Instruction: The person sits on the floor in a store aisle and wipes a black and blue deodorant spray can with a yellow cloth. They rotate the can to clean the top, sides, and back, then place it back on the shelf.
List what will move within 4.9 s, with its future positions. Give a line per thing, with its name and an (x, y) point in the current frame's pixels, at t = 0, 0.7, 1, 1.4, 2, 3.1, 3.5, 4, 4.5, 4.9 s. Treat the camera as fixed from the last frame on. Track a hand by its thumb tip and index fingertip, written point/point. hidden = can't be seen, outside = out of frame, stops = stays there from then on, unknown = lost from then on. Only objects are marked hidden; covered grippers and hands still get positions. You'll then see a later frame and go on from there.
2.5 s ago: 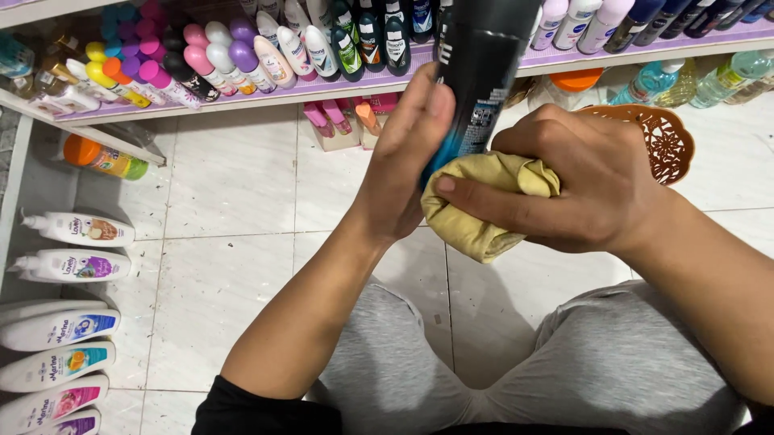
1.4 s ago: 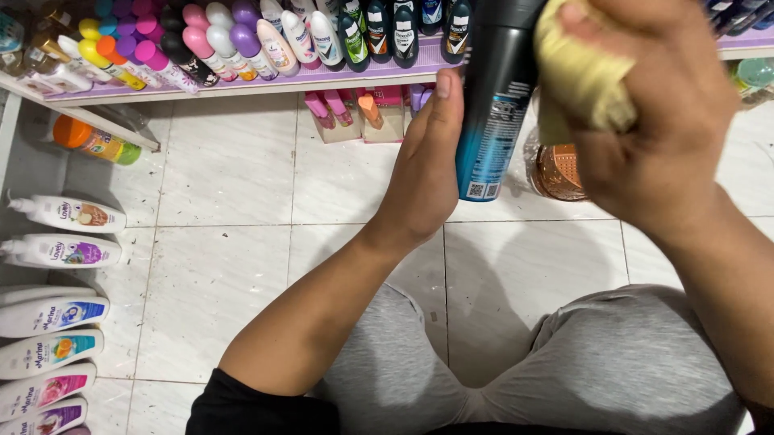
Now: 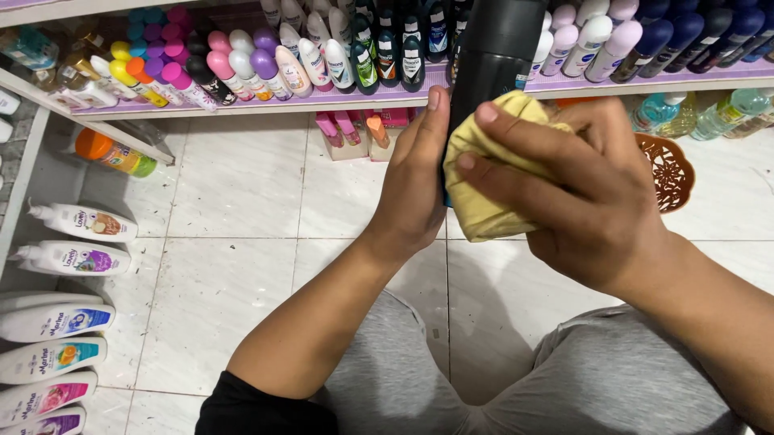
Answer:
black and blue deodorant spray can: (490, 85) (507, 84) (516, 103) (513, 100) (495, 68) (476, 90) (444, 82) (474, 94) (470, 86) (471, 95)
yellow cloth: (498, 167) (664, 96) (594, 91) (605, 86) (524, 142) (507, 130) (468, 204) (608, 96) (483, 164) (574, 155)
left hand: (438, 89)/(486, 99) (461, 98)/(499, 76) (484, 108)/(506, 83) (482, 107)/(508, 85) (465, 91)/(480, 85) (452, 92)/(471, 99) (400, 77)/(446, 86) (435, 92)/(463, 66) (431, 93)/(450, 83) (443, 100)/(470, 80)
right hand: (512, 164)/(471, 159) (637, 102)/(678, 46) (574, 101)/(588, 59) (547, 127)/(601, 39) (518, 143)/(513, 107) (512, 134)/(487, 113) (466, 219)/(428, 212) (587, 107)/(638, 23) (503, 173)/(458, 158) (529, 157)/(535, 132)

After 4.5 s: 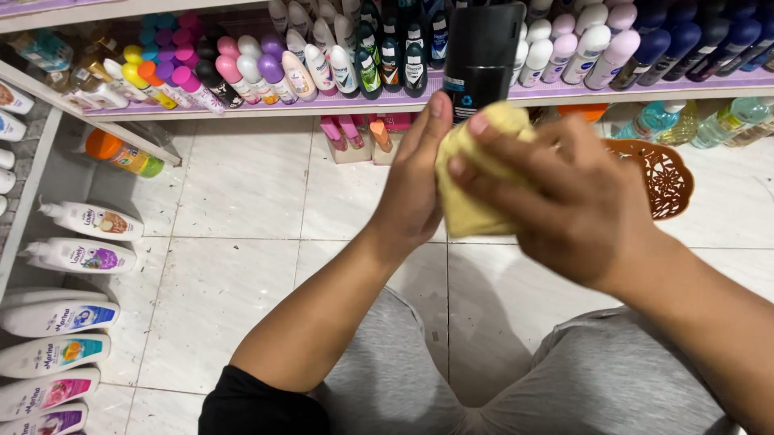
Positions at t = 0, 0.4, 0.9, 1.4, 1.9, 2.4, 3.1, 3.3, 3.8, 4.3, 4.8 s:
black and blue deodorant spray can: (475, 97) (476, 105) (481, 100) (475, 106) (465, 104) (465, 108) (464, 112) (474, 120) (475, 109) (477, 118) (480, 125)
yellow cloth: (486, 172) (574, 163) (492, 203) (579, 142) (482, 191) (519, 228) (488, 215) (534, 215) (506, 165) (594, 139) (509, 202)
left hand: (438, 103)/(456, 93) (449, 109)/(476, 91) (440, 94)/(474, 87) (447, 110)/(458, 88) (427, 91)/(474, 90) (424, 95)/(464, 76) (430, 96)/(457, 86) (444, 102)/(473, 79) (435, 99)/(452, 86) (442, 97)/(451, 75) (437, 100)/(473, 93)
right hand: (506, 181)/(462, 164) (531, 164)/(537, 140) (483, 217)/(456, 206) (548, 151)/(555, 123) (475, 201)/(454, 189) (527, 244)/(488, 210) (493, 221)/(459, 217) (536, 218)/(503, 207) (499, 188)/(485, 177) (610, 172)/(579, 133) (520, 245)/(478, 232)

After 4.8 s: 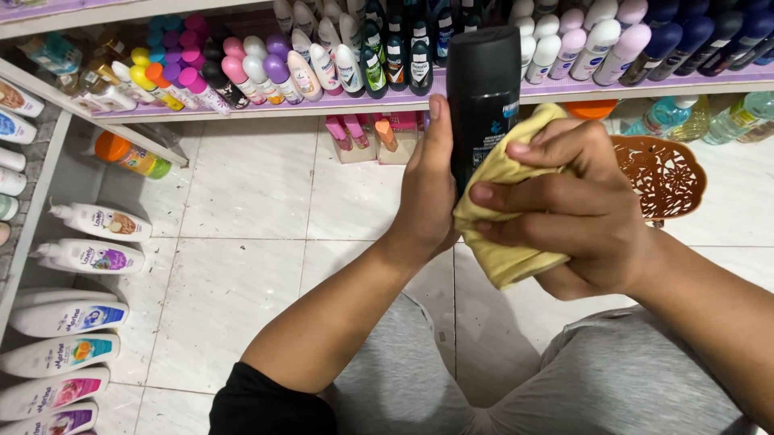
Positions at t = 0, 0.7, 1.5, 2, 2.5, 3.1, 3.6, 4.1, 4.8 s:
black and blue deodorant spray can: (481, 123) (501, 128) (475, 111) (500, 141) (489, 132) (505, 130) (468, 123) (496, 149) (459, 122)
yellow cloth: (510, 203) (580, 121) (546, 222) (559, 143) (543, 216) (534, 180) (582, 185) (524, 143) (610, 175)
left hand: (437, 98)/(474, 90) (453, 101)/(468, 93) (442, 81)/(494, 91) (476, 108)/(522, 88) (457, 103)/(488, 79) (475, 103)/(519, 92) (434, 90)/(494, 91) (478, 102)/(555, 108) (420, 88)/(481, 88)
right hand: (522, 247)/(479, 233) (574, 145)/(565, 124) (556, 226)/(514, 233) (546, 180)/(535, 148) (567, 226)/(526, 239) (539, 217)/(508, 226) (644, 212)/(563, 208) (532, 206)/(498, 175) (623, 203)/(586, 205)

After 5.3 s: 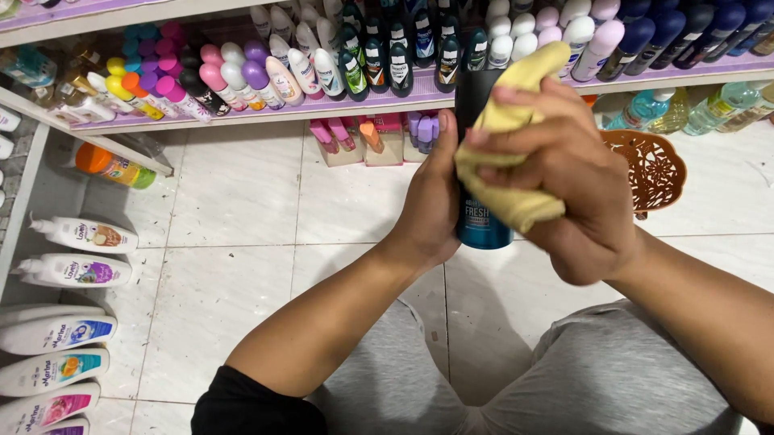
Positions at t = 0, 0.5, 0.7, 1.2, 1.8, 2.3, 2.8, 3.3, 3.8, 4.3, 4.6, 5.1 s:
black and blue deodorant spray can: (481, 160) (447, 137) (447, 138) (478, 150) (457, 129) (475, 142) (431, 128) (479, 137) (417, 5) outside outside outside
yellow cloth: (508, 143) (512, 228) (584, 155) (513, 177) (600, 121) (511, 164) (543, 193) (523, 153) (607, 163) outside outside outside
left hand: (448, 114)/(507, 107) (391, 99)/(467, 102) (409, 93)/(460, 105) (440, 107)/(469, 99) (416, 91)/(448, 68) (442, 103)/(498, 103) (372, 89)/(448, 97) (438, 101)/(509, 96) outside outside outside outside
right hand: (522, 209)/(490, 188) (580, 260)/(526, 291) (665, 172)/(582, 174) (534, 230)/(496, 240) (656, 132)/(609, 88) (529, 220)/(482, 232) (650, 195)/(542, 238) (523, 235)/(486, 218) (687, 155)/(606, 174) unknown

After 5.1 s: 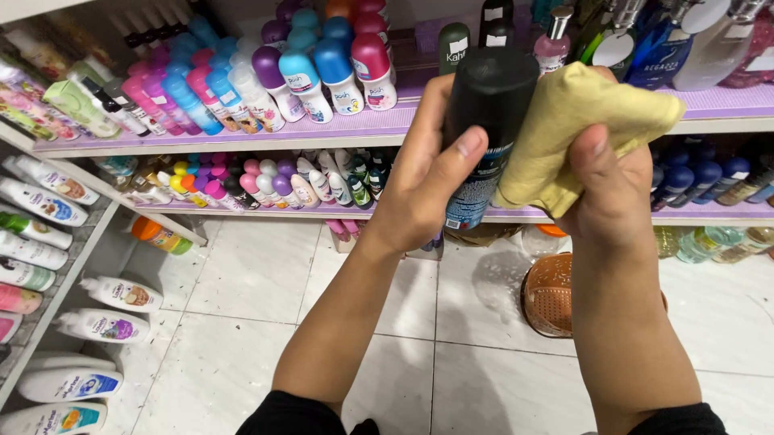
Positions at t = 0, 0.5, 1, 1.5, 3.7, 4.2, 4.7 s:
black and blue deodorant spray can: (484, 135) (431, 134) (398, 144) (397, 155) (386, 194) (411, 196) (422, 186)
yellow cloth: (574, 133) (549, 135) (508, 152) (516, 178) hidden hidden hidden
left hand: (477, 135)/(489, 87) (449, 159)/(431, 67) (425, 178)/(397, 96) (381, 181)/(435, 126) (395, 249)/(430, 157) (444, 246)/(447, 157) (447, 230)/(458, 157)
right hand: (595, 137)/(578, 74) (530, 164)/(542, 73) (467, 169)/(499, 68) (472, 192)/(499, 133) unknown

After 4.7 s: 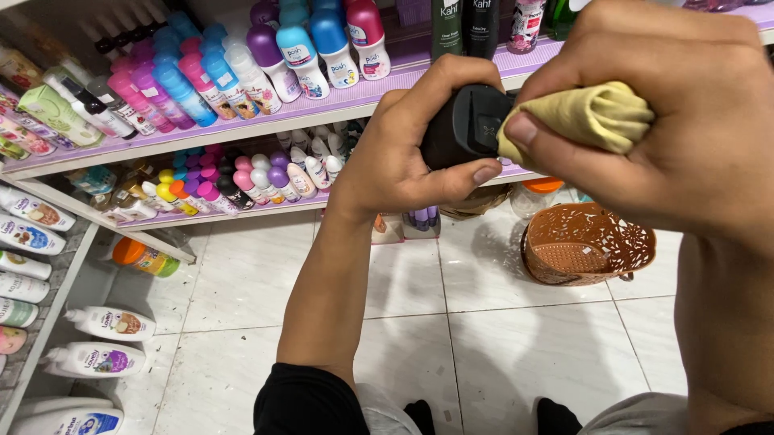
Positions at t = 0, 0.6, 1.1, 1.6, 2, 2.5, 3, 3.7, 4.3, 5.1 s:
black and blue deodorant spray can: (462, 128) (442, 150) (471, 94) (471, 88) (469, 86) (470, 89) (489, 101) (449, 90) (423, 113) (462, 120)
yellow cloth: hidden (624, 65) (663, 63) (621, 84) (628, 68) (645, 63) (628, 51) (522, 213) (595, 79) (505, 163)
left hand: (495, 167)/(496, 92) (440, 155)/(485, 108) (506, 124)/(483, 36) (512, 109)/(480, 33) (512, 112)/(457, 37) (469, 119)/(457, 39) (481, 124)/(498, 46) (418, 71)/(447, 34) (356, 34)/(436, 30) (421, 47)/(453, 40)

